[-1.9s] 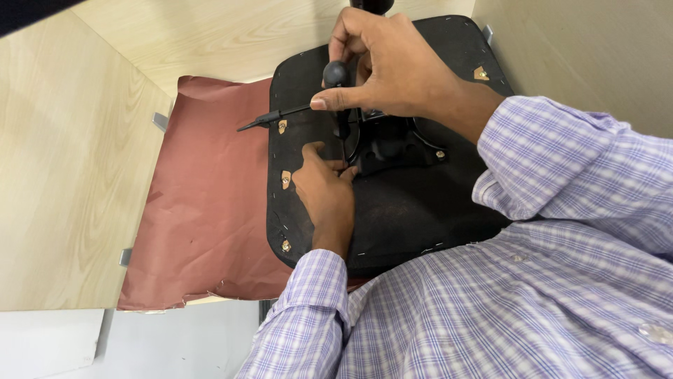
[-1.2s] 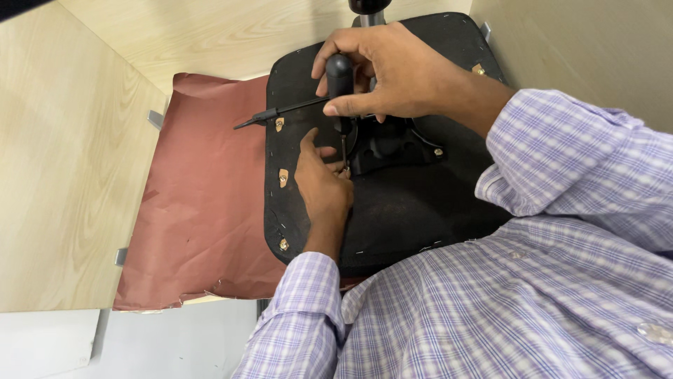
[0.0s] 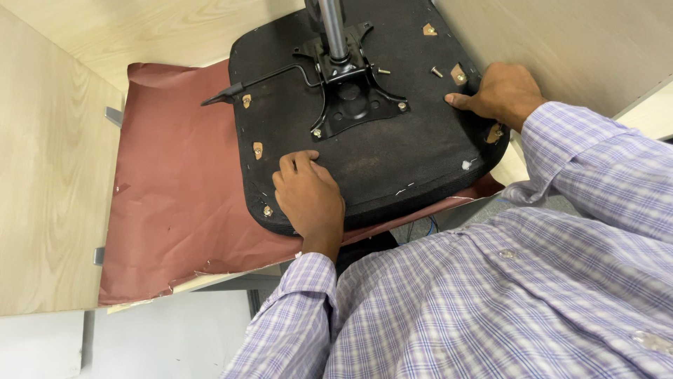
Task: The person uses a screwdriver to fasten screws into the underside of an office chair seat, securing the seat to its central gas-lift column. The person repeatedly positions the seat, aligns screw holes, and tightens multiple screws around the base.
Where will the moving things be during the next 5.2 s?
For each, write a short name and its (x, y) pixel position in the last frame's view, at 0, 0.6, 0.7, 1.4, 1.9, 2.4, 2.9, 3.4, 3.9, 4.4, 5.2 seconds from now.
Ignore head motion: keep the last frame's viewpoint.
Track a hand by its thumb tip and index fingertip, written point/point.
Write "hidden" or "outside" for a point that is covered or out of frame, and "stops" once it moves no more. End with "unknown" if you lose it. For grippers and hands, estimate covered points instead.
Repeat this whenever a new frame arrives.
black office chair seat with column: (355, 111) (357, 111) (361, 112) (346, 122) (376, 124) (400, 120) (354, 130) (343, 129) (345, 110) (354, 102) (356, 99)
black-handled screwdriver: hidden hidden (500, 107) (483, 140) (542, 165) (526, 143) (484, 62) (501, 87) (505, 95) (520, 113) (391, 124)
small metal screw: (384, 71) (384, 71) (384, 71) (384, 71) (384, 71) (384, 71) (384, 71) (384, 71) (384, 71) (384, 71) (368, 124)
small metal screw: (436, 72) (436, 72) (436, 72) (436, 72) (436, 72) (436, 72) (436, 72) (436, 72) (436, 72) (436, 72) (347, 170)
left hand: (314, 166)/(313, 158) (271, 185)/(240, 191) (279, 191)/(255, 215) (237, 192)/(240, 212) (406, 181)/(383, 254) (388, 209)/(362, 220) (339, 241)/(333, 254) (290, 234)/(297, 254) (244, 182)/(252, 213) (244, 163)/(244, 189) (362, 178)/(359, 163)
right hand: (449, 104)/(490, 106) (451, 128)/(494, 135) (458, 128)/(500, 131) (444, 160)/(470, 162) (473, 158)/(495, 172) (478, 102)/(492, 124) (438, 49)/(463, 55) (447, 79)/(477, 88) (472, 96)/(500, 116) (489, 112)/(514, 133) (372, 132)/(384, 117)

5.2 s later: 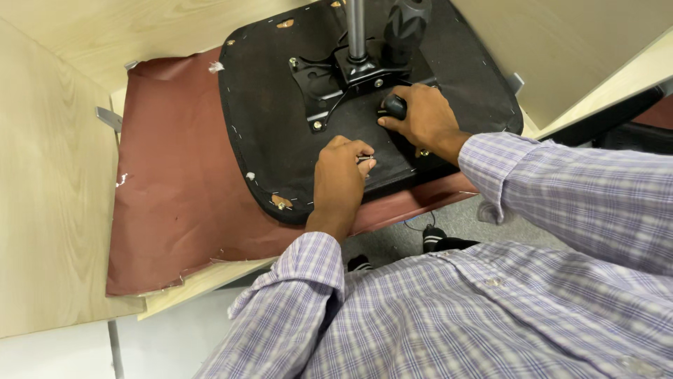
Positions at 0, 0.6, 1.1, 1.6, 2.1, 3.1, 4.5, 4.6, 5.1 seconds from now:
black office chair seat with column: (363, 89) (363, 89) (357, 86) (363, 84) (356, 84) (354, 98) (349, 125) (347, 127) (354, 128)
black-handled screwdriver: (400, 111) (482, 112) (510, 104) (520, 120) (497, 108) (460, 160) (430, 50) (429, 44) (464, 48)
small metal screw: (382, 112) hidden hidden (497, 133) stops
small metal screw: (366, 158) (364, 129) (363, 149) (363, 149) (363, 149) hidden hidden hidden hidden
left hand: (374, 165)/(371, 151) (368, 138)/(360, 133) (302, 157)/(274, 141) (315, 181)/(238, 194) (281, 168)/(222, 175) (322, 149)/(317, 136) (312, 240)/(314, 243) (308, 229)/(322, 250) (299, 215)/(299, 245)
right hand: (381, 118)/(392, 103) (442, 98)/(456, 95) (476, 98)/(490, 88) (468, 109)/(512, 102) (460, 133)/(507, 132) (427, 164)/(429, 167) (414, 67)/(436, 40) (409, 66)/(434, 53) (434, 69)/(457, 56)

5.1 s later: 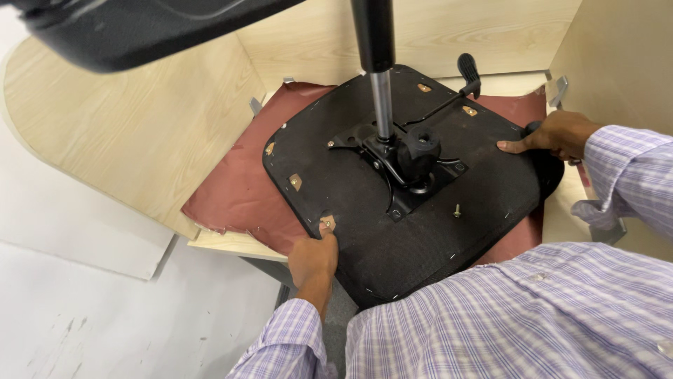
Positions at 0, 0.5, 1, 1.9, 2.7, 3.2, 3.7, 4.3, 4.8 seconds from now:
black office chair seat with column: (400, 174) (408, 174) (408, 156) (389, 127) stops
black-handled screwdriver: (547, 139) (560, 158) (571, 171) (499, 172) (511, 162) (502, 190) (467, 138) (463, 133) (507, 197)
left hand: (325, 224)/(318, 249) (322, 203)/(317, 222) (322, 174)/(315, 191) (371, 176)/(362, 162) (401, 175)/(392, 161) (382, 174)/(384, 158) (387, 176)/(389, 158) (397, 156)/(401, 150) (391, 164)/(395, 156)
right hand: (506, 149)/(541, 145) (528, 170)/(571, 182) (533, 181)/(580, 198) (474, 173)/(487, 169) (479, 166)/(498, 162) (465, 181)/(486, 181) (421, 139)/(446, 116) (419, 134)/(444, 107) (471, 174)/(482, 176)

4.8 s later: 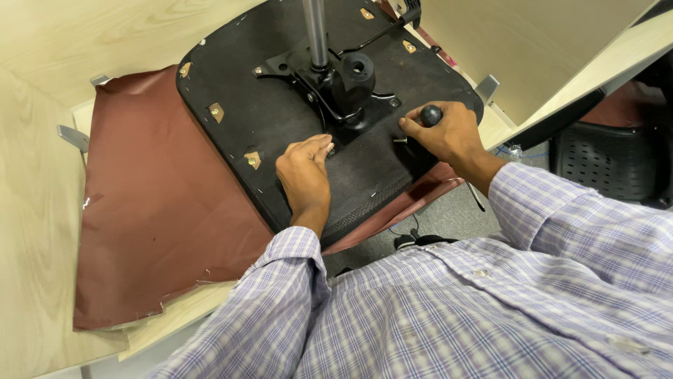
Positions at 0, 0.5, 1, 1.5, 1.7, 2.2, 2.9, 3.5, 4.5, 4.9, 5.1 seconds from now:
black-handled screwdriver: (440, 132) (426, 132) (431, 92) (424, 82) (424, 86) (439, 97) (433, 92) (388, 76) (348, 81) (338, 84) (339, 78)
small metal screw: (400, 140) (399, 130) (401, 101) (401, 101) (400, 101) (400, 101) (401, 105) hidden hidden (395, 105) (395, 105)
left hand: (327, 144)/(327, 135) (335, 151)/(333, 139) (340, 154)/(325, 133) (342, 154)/(324, 133) (343, 155)/(325, 134) (340, 155)/(325, 134) (342, 154)/(327, 138) (342, 149)/(334, 142) stops
right hand: (403, 124)/(409, 122) (404, 137)/(409, 133) (407, 104)/(408, 100) (405, 105)/(411, 99) (403, 108)/(410, 103) (398, 94)/(410, 94) (400, 104)/(417, 104) (384, 52)/(400, 39) (324, 79)/(350, 60) (330, 76)/(341, 49) (329, 68)/(344, 40)

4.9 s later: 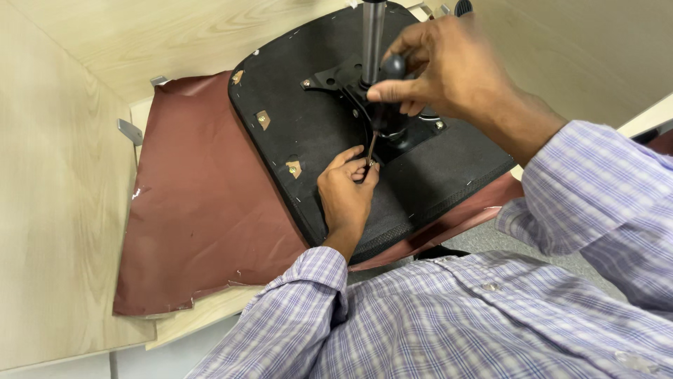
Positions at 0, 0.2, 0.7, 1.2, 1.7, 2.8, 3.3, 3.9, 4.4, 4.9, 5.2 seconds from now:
black-handled screwdriver: (384, 103) (385, 97) (398, 94) (396, 98) (389, 100) (379, 100) (382, 110) (378, 102) (379, 108) stops
right hand: (377, 95)/(389, 69) (377, 87)/(393, 60) (397, 81)/(404, 54) (399, 89)/(394, 68) (391, 92)/(381, 70) (367, 87)/(373, 63) (365, 92)/(393, 66) (369, 81)/(381, 62) (369, 90)/(392, 68) (373, 89)/(387, 61) (378, 80)/(374, 72)

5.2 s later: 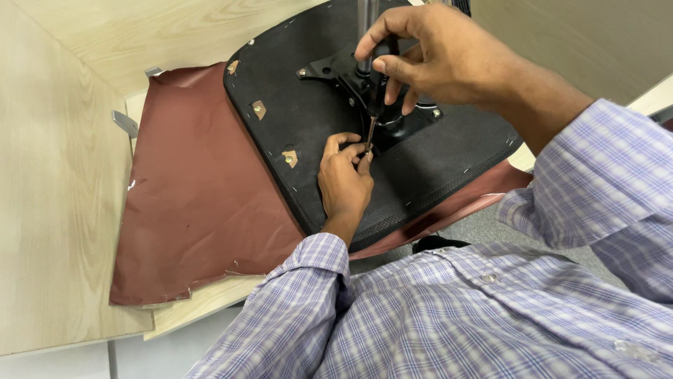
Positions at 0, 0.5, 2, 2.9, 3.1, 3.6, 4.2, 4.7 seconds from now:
right hand: (373, 63)/(369, 55) (366, 74)/(376, 60) (380, 71)/(391, 55) (373, 76)/(378, 64) (383, 59)/(373, 51) (374, 67)/(367, 48) (374, 73)/(371, 54) (372, 69)/(400, 54)

